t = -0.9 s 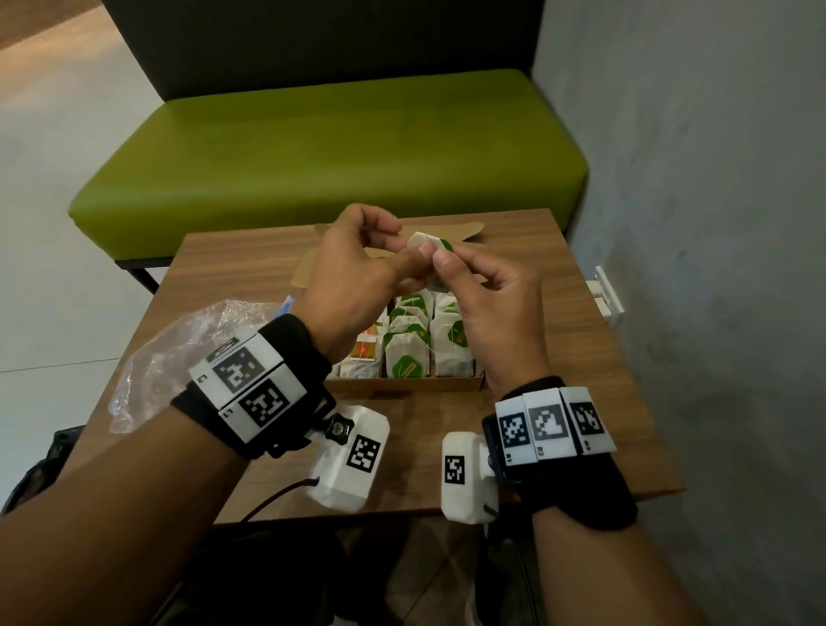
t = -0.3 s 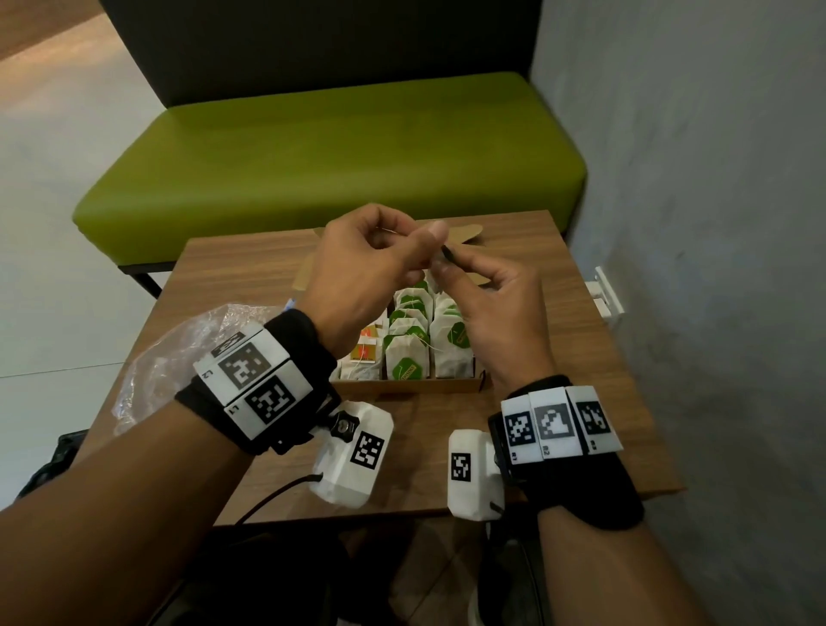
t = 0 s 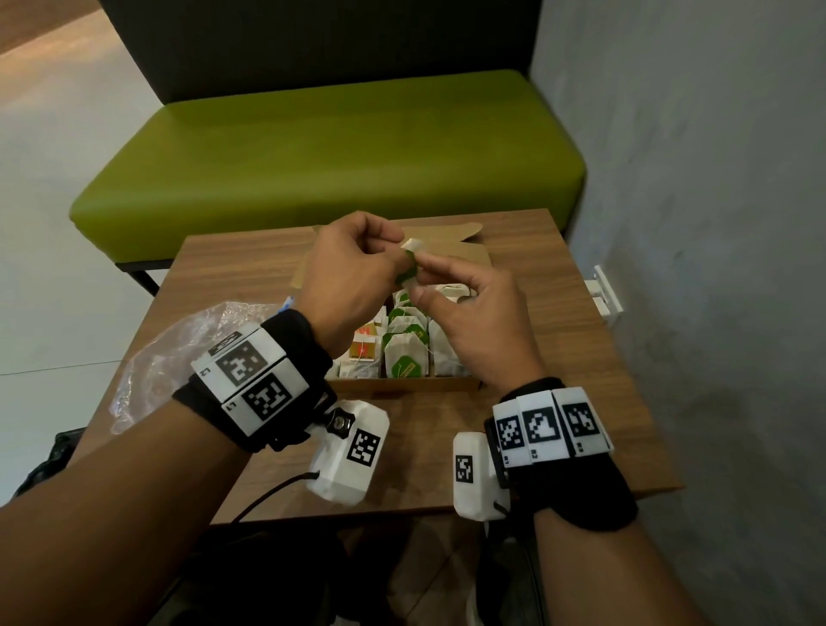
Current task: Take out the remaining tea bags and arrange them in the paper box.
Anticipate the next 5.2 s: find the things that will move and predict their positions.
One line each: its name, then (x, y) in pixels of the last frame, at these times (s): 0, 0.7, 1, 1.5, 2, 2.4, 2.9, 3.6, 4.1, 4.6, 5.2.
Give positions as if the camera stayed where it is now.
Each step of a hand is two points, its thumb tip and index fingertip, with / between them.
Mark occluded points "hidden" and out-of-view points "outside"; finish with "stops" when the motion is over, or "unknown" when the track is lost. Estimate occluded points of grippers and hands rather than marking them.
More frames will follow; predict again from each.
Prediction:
white tea bag with green tag: (410, 257) (362, 268) (365, 271) (456, 347) (459, 351) (447, 354) stops
white tea bag with green tag: (445, 351) (445, 351) (441, 340) (502, 300) (497, 308) (479, 294) (468, 301) (409, 207) (416, 220) (409, 231) (410, 294)
left hand: (404, 259)/(401, 240) (358, 255)/(349, 241) (358, 258)/(351, 244) (455, 334)/(459, 320) (458, 333)/(451, 305) (486, 297)/(461, 290) (429, 302)/(459, 272) (395, 177)/(393, 227) (402, 203)/(422, 214) (402, 209)/(425, 225) (415, 265)/(414, 284)
right hand: (414, 288)/(419, 252) (419, 302)/(416, 301) (427, 277)/(423, 269) (500, 251)/(499, 239) (489, 260)/(486, 250) (482, 256)/(466, 251) (463, 261)/(460, 256) (416, 279)/(408, 284) (415, 268)/(411, 303) (416, 273)/(419, 299) (446, 265)/(438, 260)

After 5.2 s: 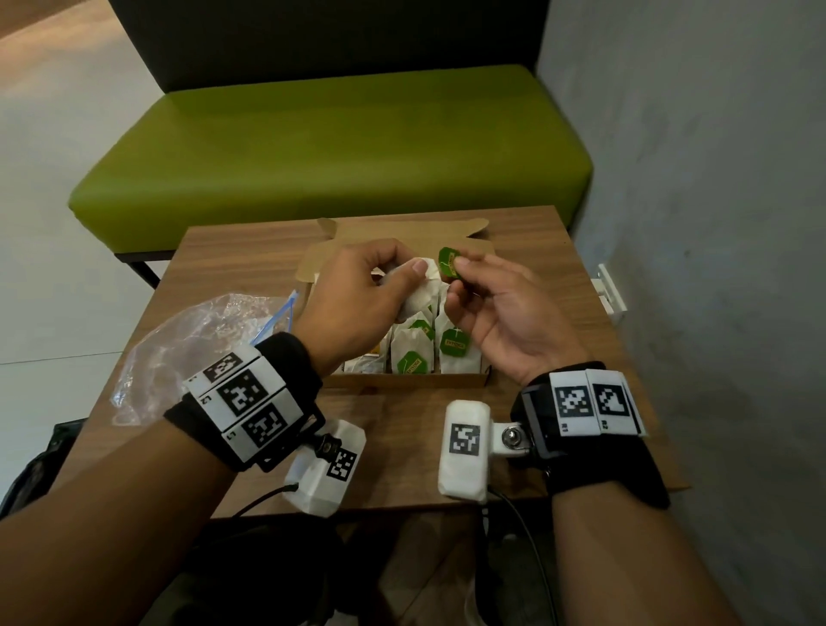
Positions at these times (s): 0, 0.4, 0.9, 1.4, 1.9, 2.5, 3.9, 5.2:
white tea bag with green tag: (419, 289) (419, 291) (425, 285) (445, 325) (436, 336) (431, 352) (455, 333) (455, 333)
left hand: (424, 260)/(423, 279) (414, 253)/(421, 270) (426, 251)/(443, 265) (444, 307)/(448, 306) (430, 326)/(431, 319) (425, 337)/(432, 331) (365, 274)/(356, 282) (247, 308)/(227, 298)
right hand: (455, 260)/(447, 254) (434, 269)/(443, 260) (437, 260)/(451, 269) (478, 297)/(469, 291) (436, 365)/(447, 367) (436, 390)/(458, 377) (483, 305)/(496, 307) (400, 352)/(442, 284)

